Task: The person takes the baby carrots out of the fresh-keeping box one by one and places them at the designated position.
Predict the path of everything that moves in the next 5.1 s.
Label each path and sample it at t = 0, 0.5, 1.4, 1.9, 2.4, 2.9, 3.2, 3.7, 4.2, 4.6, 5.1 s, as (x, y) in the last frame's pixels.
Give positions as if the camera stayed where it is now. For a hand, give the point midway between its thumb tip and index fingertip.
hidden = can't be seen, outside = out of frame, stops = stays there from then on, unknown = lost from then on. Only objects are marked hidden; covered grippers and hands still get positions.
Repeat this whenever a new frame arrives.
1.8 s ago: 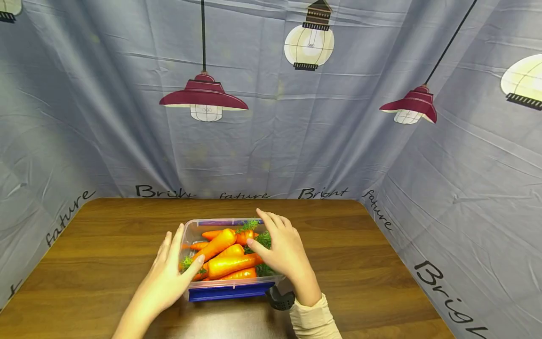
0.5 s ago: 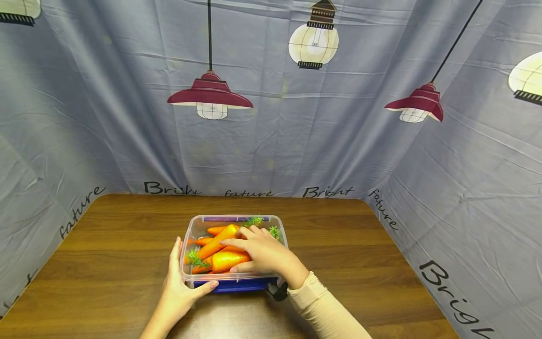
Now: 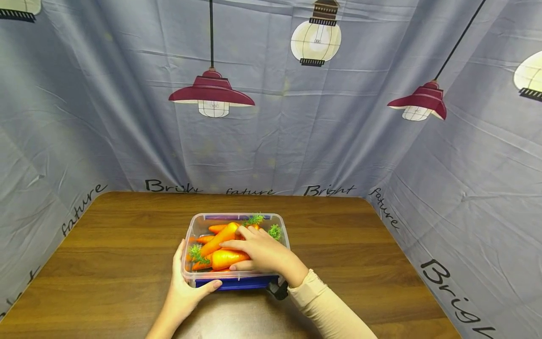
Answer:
orange carrot with green top: (232, 258) (234, 257) (257, 239) (284, 226) (308, 227) (306, 237) (305, 238) (304, 237) (303, 233) stops
right hand: (229, 259) (230, 258) (251, 236) (280, 221) (307, 221) (308, 233) (307, 234) (306, 232) (306, 228) stops

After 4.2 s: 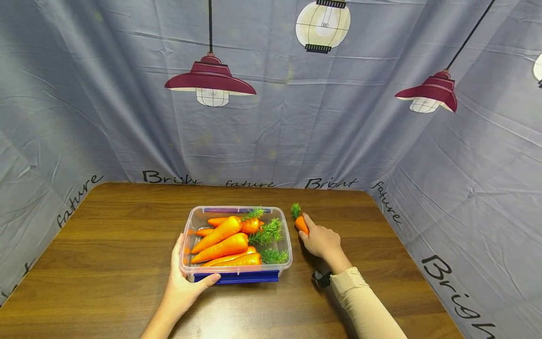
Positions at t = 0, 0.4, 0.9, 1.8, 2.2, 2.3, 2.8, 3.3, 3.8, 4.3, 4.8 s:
orange carrot with green top: (218, 234) (218, 234) (218, 234) (218, 234) (218, 234) (216, 235) (217, 235) (223, 233) (260, 220) (319, 224) (330, 235)
right hand: (307, 223) (306, 222) (306, 220) (259, 195) (222, 226) (221, 229) (218, 236) (222, 234) (258, 218) (318, 221) (330, 231)

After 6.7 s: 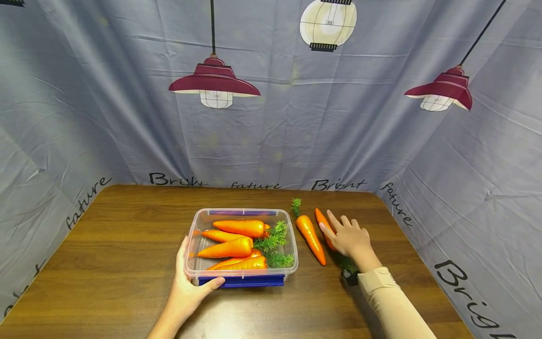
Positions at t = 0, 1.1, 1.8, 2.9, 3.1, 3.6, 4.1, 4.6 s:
red-orange carrot with green top: (241, 227) (241, 227) (241, 227) (267, 219) (289, 217) (349, 231) (356, 238) (352, 235)
right hand: (329, 218) (250, 225) (249, 231) (269, 221) (292, 218) (351, 228) (358, 236) (354, 236)

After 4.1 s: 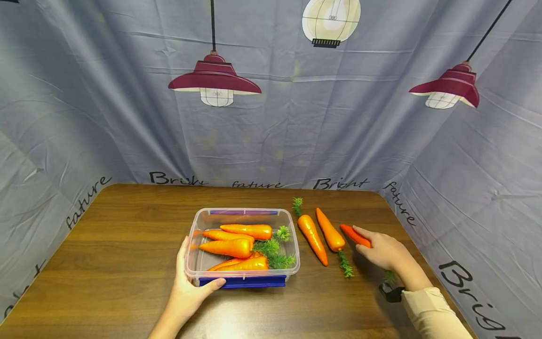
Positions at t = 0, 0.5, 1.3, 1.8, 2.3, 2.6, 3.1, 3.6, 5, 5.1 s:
right hand: (360, 237) (357, 236) (352, 226) (326, 208) (265, 216) (245, 232) (229, 242) (225, 245) (220, 243) (220, 243)

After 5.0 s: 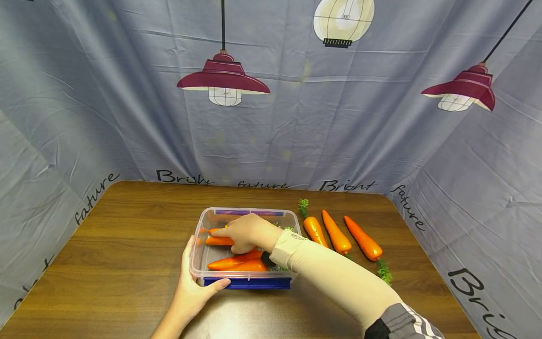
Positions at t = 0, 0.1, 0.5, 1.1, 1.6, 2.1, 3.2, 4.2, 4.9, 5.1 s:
orange carrot with green top: (228, 242) (228, 243) (223, 243) (237, 240) (320, 229) (381, 241) (388, 247) (382, 246) (372, 241) (372, 241)
right hand: (225, 243) (225, 243) (223, 243) (235, 241) (314, 228) (379, 238) (384, 239) (383, 235) (352, 209) (328, 206)

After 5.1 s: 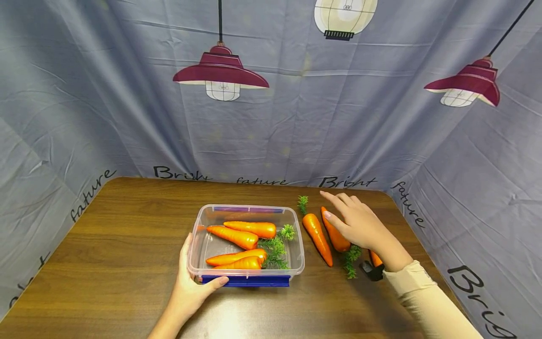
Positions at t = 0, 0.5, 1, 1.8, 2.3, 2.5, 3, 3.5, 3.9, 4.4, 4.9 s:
right hand: (327, 204) (269, 223) (250, 255) (247, 262) (245, 263) (245, 265) (246, 268) (245, 269) (239, 269) (235, 266) (240, 263)

